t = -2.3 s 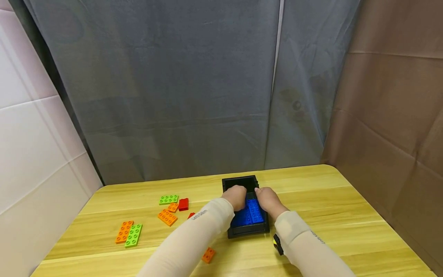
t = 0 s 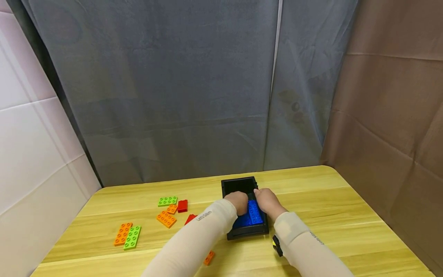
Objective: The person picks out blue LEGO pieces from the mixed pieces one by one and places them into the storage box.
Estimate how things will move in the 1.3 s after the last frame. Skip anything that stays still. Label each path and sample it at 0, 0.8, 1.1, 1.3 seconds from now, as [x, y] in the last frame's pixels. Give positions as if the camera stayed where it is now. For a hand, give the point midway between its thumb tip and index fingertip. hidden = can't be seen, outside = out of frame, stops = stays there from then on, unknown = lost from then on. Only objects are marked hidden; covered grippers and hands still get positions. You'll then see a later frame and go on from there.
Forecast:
left hand: [235, 207] [236, 206] [236, 199] [234, 195]

